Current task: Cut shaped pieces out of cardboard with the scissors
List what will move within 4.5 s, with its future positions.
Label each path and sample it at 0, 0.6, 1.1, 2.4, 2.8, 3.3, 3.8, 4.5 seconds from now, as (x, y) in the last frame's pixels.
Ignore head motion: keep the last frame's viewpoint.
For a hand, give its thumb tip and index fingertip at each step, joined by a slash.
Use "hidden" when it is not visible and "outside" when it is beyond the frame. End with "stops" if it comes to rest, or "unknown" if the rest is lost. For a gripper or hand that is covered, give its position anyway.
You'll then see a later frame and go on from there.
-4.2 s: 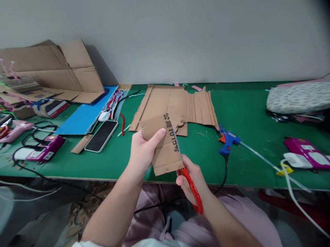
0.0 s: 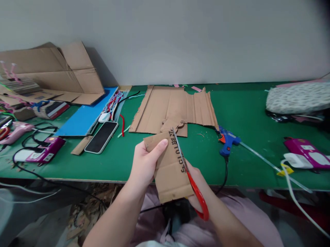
small printed cardboard piece: (169, 168) (171, 164) (162, 146) (163, 139) (165, 142) (167, 144) (178, 138) (178, 141)
red and yellow scissors: (189, 176) (190, 173) (195, 155) (190, 158) (194, 157) (194, 157) (204, 151) (205, 152)
left hand: (167, 141)/(167, 138) (170, 139)/(169, 136) (152, 131)/(152, 126) (158, 133)/(154, 124) (160, 135)/(158, 126) (161, 137)/(162, 131) (171, 157)/(167, 139) (146, 138)/(154, 136)
right hand: (174, 174)/(168, 164) (176, 173)/(174, 169) (181, 158)/(183, 147) (179, 161)/(179, 153) (178, 161)/(182, 150) (176, 162)/(183, 152) (191, 150)/(197, 142) (189, 151)/(196, 143)

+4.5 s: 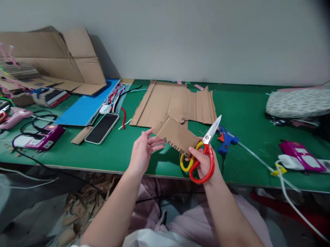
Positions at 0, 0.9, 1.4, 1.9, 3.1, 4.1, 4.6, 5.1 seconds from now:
small printed cardboard piece: (178, 137) (174, 133) (172, 134) (170, 144) (161, 135) (167, 139) (165, 140) (165, 141)
red and yellow scissors: (204, 148) (198, 152) (196, 154) (186, 158) (203, 148) (196, 151) (196, 151) (199, 149)
left hand: (148, 130)/(156, 130) (138, 138)/(151, 115) (143, 141)/(154, 117) (169, 139)/(172, 130) (158, 134)/(157, 124) (155, 133)/(169, 134) (154, 134)/(175, 137) (153, 135)/(176, 139)
right hand: (189, 147)/(196, 139) (180, 152)/(188, 146) (178, 154)/(187, 148) (175, 160)/(174, 153) (189, 145)/(194, 142) (179, 154)/(185, 144) (178, 154)/(185, 145) (184, 150)/(190, 143)

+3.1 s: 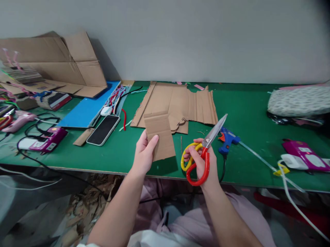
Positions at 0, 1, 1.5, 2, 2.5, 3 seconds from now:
small printed cardboard piece: (160, 137) (167, 140) (165, 141) (164, 142) (177, 142) (169, 146)
red and yellow scissors: (203, 149) (196, 152) (195, 151) (199, 150) (195, 151) (199, 149)
left hand: (158, 135)/(156, 126) (155, 134)/(169, 135) (154, 135)/(174, 138) (153, 136)/(175, 140) (178, 151)/(170, 130) (171, 145)/(168, 138)
right hand: (189, 146)/(194, 142) (179, 154)/(185, 144) (178, 155)/(185, 145) (184, 151)/(190, 144) (177, 157)/(186, 146) (183, 151)/(189, 143)

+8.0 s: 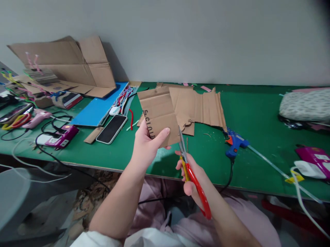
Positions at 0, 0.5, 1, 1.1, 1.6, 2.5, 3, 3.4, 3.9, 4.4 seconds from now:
small printed cardboard piece: (159, 117) (159, 116) (158, 117) (158, 117) (158, 119) (157, 120) (163, 128) stops
left hand: (170, 129)/(162, 119) (170, 130)/(162, 120) (170, 130)/(160, 120) (170, 129)/(161, 120) (169, 129)/(160, 120) (165, 126)/(160, 120) (171, 136)/(166, 130) (173, 137)/(168, 133) (173, 137)/(168, 133) (167, 131)/(166, 128)

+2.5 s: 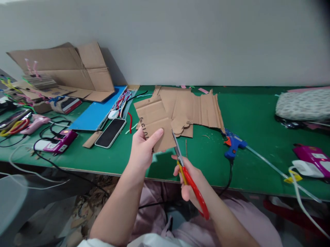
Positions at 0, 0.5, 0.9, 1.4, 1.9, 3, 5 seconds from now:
small printed cardboard piece: (155, 123) (162, 132) (163, 133) (162, 133) (162, 134) (164, 143) (163, 147)
left hand: (163, 129)/(158, 124) (169, 139)/(164, 133) (171, 140)/(166, 136) (171, 140)/(166, 136) (165, 135)/(164, 131) (169, 136)/(167, 133) (167, 134)/(165, 131)

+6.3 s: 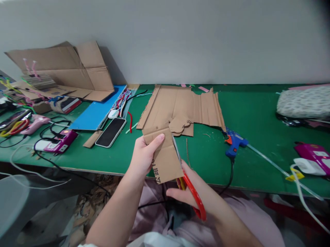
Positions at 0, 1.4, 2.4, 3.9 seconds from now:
small printed cardboard piece: (164, 154) (168, 158) (166, 158) (170, 166)
red and yellow scissors: (185, 176) (191, 180) (187, 180) hidden
left hand: (166, 135)/(166, 133) (167, 137)/(168, 136) (166, 137)/(166, 134) (170, 138)/(171, 140)
right hand: (167, 188)/(166, 161) (173, 175)/(169, 167) (177, 177)/(175, 175) unknown

